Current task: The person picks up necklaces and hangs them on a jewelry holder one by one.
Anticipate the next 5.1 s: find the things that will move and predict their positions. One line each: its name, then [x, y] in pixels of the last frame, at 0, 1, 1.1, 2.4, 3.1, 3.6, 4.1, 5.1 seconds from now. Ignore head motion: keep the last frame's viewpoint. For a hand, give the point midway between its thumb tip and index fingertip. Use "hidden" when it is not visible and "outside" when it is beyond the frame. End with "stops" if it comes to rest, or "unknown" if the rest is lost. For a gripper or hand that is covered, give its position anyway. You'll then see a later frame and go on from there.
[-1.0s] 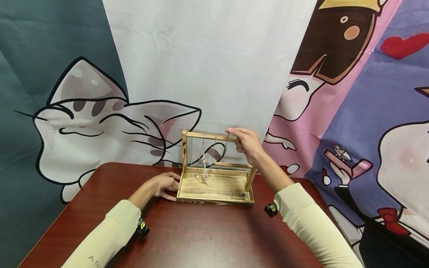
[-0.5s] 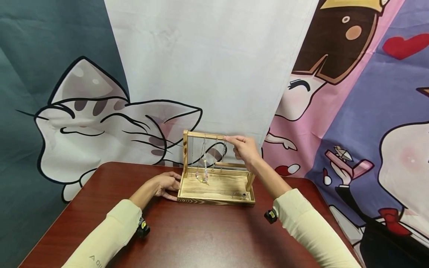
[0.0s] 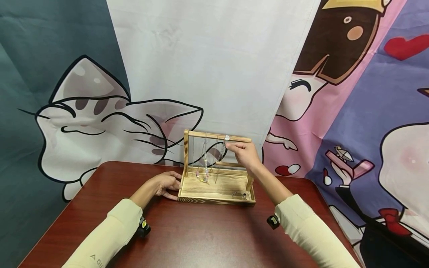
silver chain necklace with small pendant: [241, 195] [241, 195] [241, 195] hidden hidden hidden [225, 191] [227, 192]
right hand: [225, 145] [226, 167] [226, 170] [225, 193] [220, 194] [208, 192] [228, 183] [229, 191]

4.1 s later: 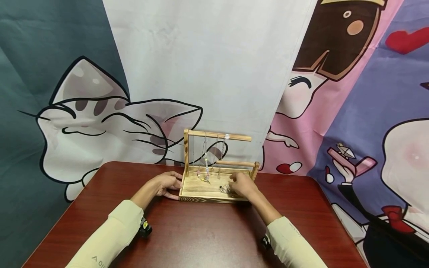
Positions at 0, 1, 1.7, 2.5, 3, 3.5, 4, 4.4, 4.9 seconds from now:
silver chain necklace with small pendant: [226, 190] [228, 191] [231, 184] [235, 171] [241, 162] [249, 145] [254, 140] [257, 134] [248, 142]
right hand: [229, 182] [230, 190] [230, 174] [240, 158] [245, 148] [251, 130] [258, 118] [260, 115] [250, 125]

